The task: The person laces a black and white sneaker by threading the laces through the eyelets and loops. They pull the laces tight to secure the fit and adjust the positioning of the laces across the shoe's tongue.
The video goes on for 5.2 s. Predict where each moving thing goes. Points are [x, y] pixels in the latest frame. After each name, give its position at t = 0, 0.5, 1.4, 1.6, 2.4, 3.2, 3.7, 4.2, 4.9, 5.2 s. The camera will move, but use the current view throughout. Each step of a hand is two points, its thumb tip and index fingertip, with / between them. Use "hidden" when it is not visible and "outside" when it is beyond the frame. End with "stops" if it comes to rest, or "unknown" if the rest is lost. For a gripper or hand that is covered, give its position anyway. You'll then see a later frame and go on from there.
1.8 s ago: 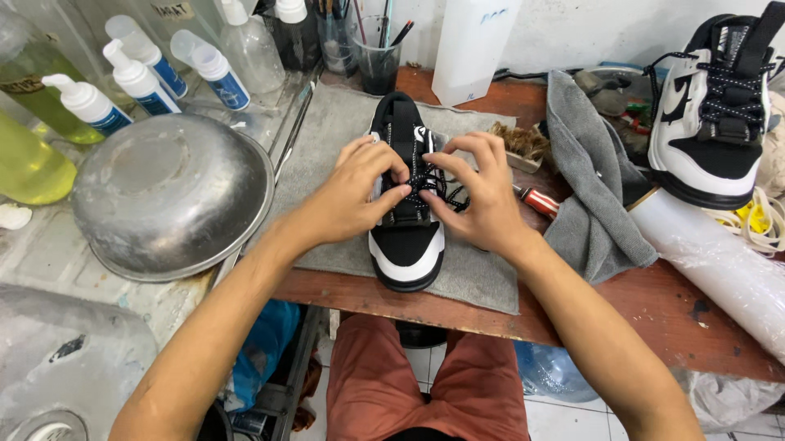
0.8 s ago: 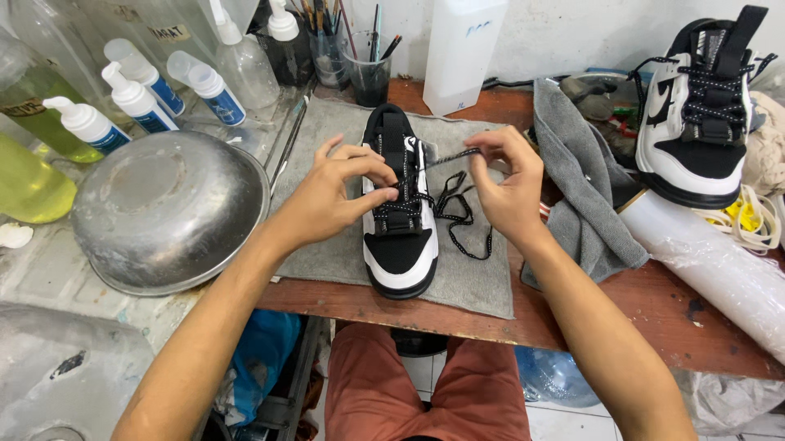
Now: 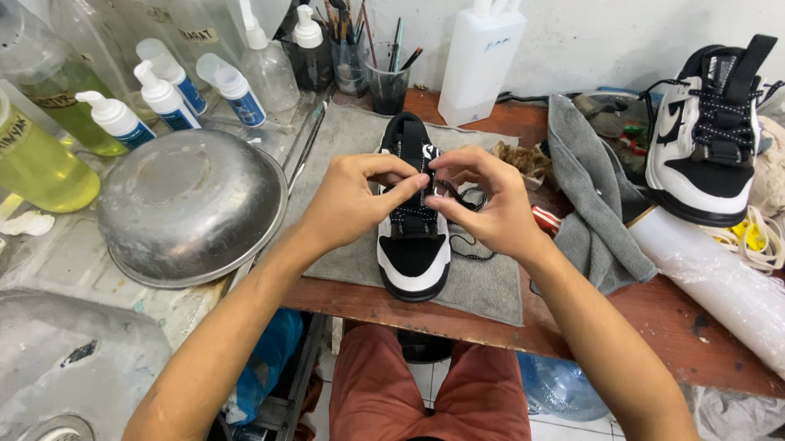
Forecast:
black speckled shoelace: [432, 198] [428, 189] [411, 202] [399, 201] [383, 200] [415, 207] [412, 201] [405, 207] [416, 206] [418, 204]
left hand: [424, 181]/[426, 180] [415, 188]/[422, 176] [391, 197]/[399, 199] [379, 196]/[385, 182] [334, 179]/[335, 173] [421, 211]/[432, 201] [413, 199]/[417, 189] [392, 189]/[386, 181] [407, 200]/[410, 191] [407, 198]/[411, 191]
right hand: [424, 201]/[432, 162] [466, 160]/[456, 145] [433, 200]/[423, 182] [436, 196]/[423, 183] [433, 196]/[425, 179] [429, 200]/[435, 178] [418, 186]/[419, 162] [398, 150]/[400, 141] [415, 160]/[438, 148] [427, 197]/[426, 192]

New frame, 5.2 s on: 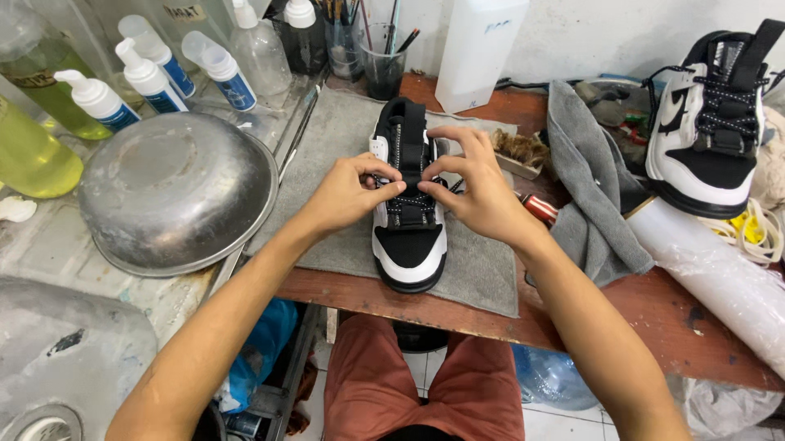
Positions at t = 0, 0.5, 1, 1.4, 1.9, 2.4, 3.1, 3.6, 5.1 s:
black speckled shoelace: [412, 194] [441, 182] [425, 185] [461, 172] [471, 169] [474, 168] [478, 169] [454, 188] [455, 190]
left hand: [402, 187]/[405, 180] [397, 200]/[389, 173] [380, 172]/[402, 143] [390, 193]/[409, 157] [394, 200]/[411, 160] [393, 193]/[404, 165] [392, 197]/[403, 172] [391, 181]/[406, 162] [448, 208]/[431, 204]
right hand: [422, 186]/[421, 181] [597, 88]/[586, 103] [448, 189]/[453, 192] [546, 124]/[539, 148] [606, 110]/[586, 135] [608, 110]/[592, 139] [635, 109]/[613, 135] [542, 124]/[563, 106] [485, 157]/[471, 147]

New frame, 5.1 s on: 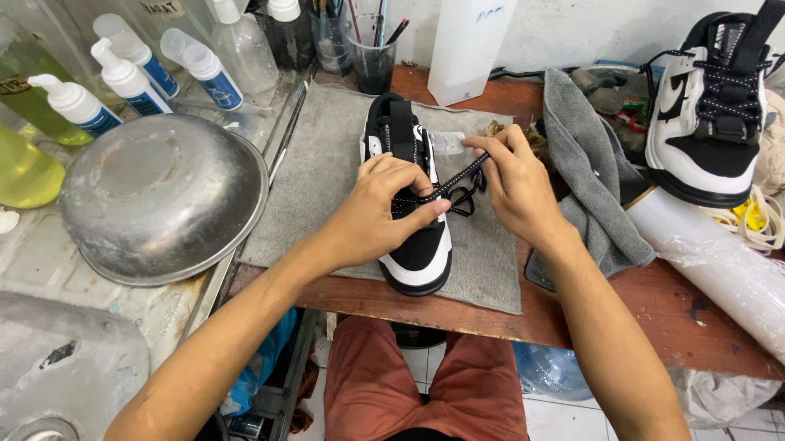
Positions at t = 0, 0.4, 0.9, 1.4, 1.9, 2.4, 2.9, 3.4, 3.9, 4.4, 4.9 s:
black speckled shoelace: [450, 187] [469, 194] [484, 208] [484, 209] [463, 214] [459, 215] [450, 213] stops
left hand: [442, 207]/[425, 204] [456, 211]/[461, 223] [497, 277]/[500, 266] [485, 269]/[474, 261] [441, 198]/[445, 187] [432, 185]/[431, 179] [423, 183]/[424, 179] stops
right hand: [480, 152]/[465, 142] [487, 150]/[472, 142] [490, 140]/[478, 136] [503, 135]/[482, 133] [466, 161]/[445, 158] [437, 191]/[440, 174] [440, 184]/[445, 172] [438, 183]/[438, 179] [438, 177]/[440, 169] [440, 173]/[442, 166] [433, 178]/[440, 175]

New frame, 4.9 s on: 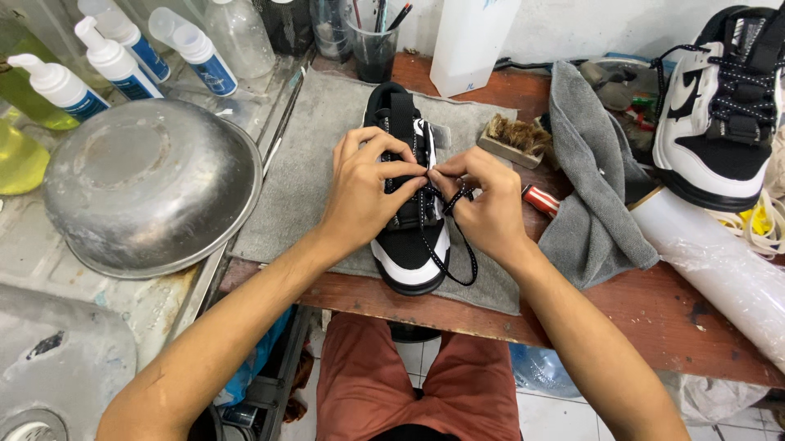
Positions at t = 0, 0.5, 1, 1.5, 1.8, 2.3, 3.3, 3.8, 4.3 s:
black speckled shoelace: [444, 208] [447, 209] [442, 212] [409, 156] [411, 171] [430, 189] [453, 176] [438, 187] [427, 173]
left hand: [423, 180]/[422, 174] [423, 181]/[423, 175] [420, 181]/[416, 178] [281, 66]/[276, 63] [313, 71]/[299, 62] [407, 165]/[403, 160] [419, 184]/[429, 168] [427, 190]/[430, 192] [381, 118]/[378, 115]
right hand: [431, 173]/[438, 170] [427, 175]/[432, 167] [434, 175]/[436, 176] [450, 172]/[461, 179] [449, 184]/[456, 186] [443, 190]/[449, 190] [541, 121]/[544, 112] [446, 177]/[446, 161] [486, 175]/[481, 191]

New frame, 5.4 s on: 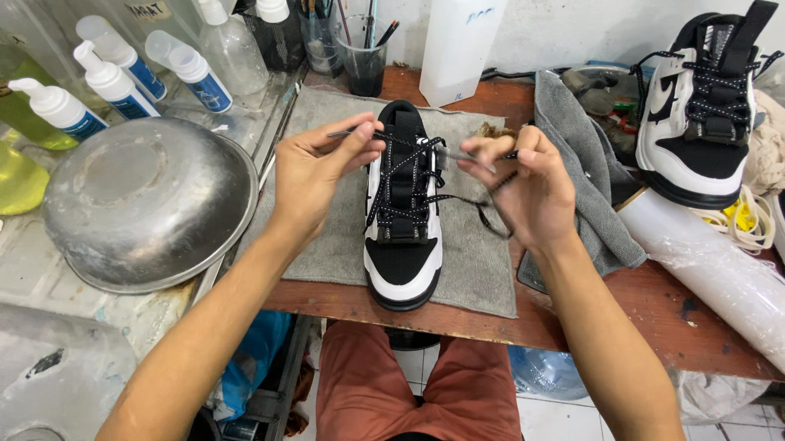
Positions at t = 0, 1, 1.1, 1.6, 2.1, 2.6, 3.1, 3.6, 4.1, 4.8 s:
black speckled shoelace: [422, 169] [415, 186] [414, 185] [410, 186] [412, 186] [406, 184] [401, 181] [375, 176] [403, 179] [395, 184]
left hand: [371, 127]/[371, 113] [397, 184]/[381, 178] [399, 185]/[383, 177] [400, 194]/[383, 193] [397, 196]/[394, 185] [394, 201]/[392, 186] [337, 135]/[341, 123] [308, 116]/[295, 95] [350, 164]/[355, 163] [365, 200]/[366, 191]
right hand: [522, 152]/[529, 175] [425, 194]/[418, 186] [427, 193]/[421, 186] [427, 192]/[424, 188] [421, 198]/[416, 190] [417, 195]/[415, 186] [420, 200]/[419, 181] [432, 206]/[428, 176] [446, 183]/[448, 157] [423, 192]/[421, 175]

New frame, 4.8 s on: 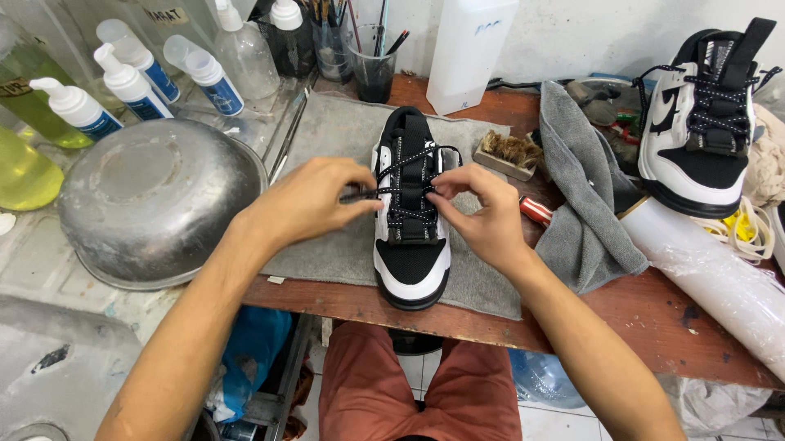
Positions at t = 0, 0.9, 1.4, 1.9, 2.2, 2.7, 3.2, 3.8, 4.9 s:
black speckled shoelace: [405, 187] [390, 189] [393, 183] [402, 182] [403, 184] [394, 189] [419, 189] [390, 198] [384, 200]
left hand: [375, 202]/[376, 193] [369, 204]/[359, 210] [379, 195]/[380, 183] [374, 194]/[369, 182] [375, 184]/[366, 184] [371, 163]/[380, 157] [348, 186]/[355, 186] [386, 175]/[371, 168] [376, 188]/[361, 192]
right hand: [432, 195]/[431, 179] [425, 187]/[422, 162] [424, 179]/[423, 151] [426, 179]/[426, 161] [430, 180]/[441, 174] [433, 179]/[455, 183] [584, 122]/[572, 138] [510, 158]/[486, 146] [422, 201]/[422, 201]

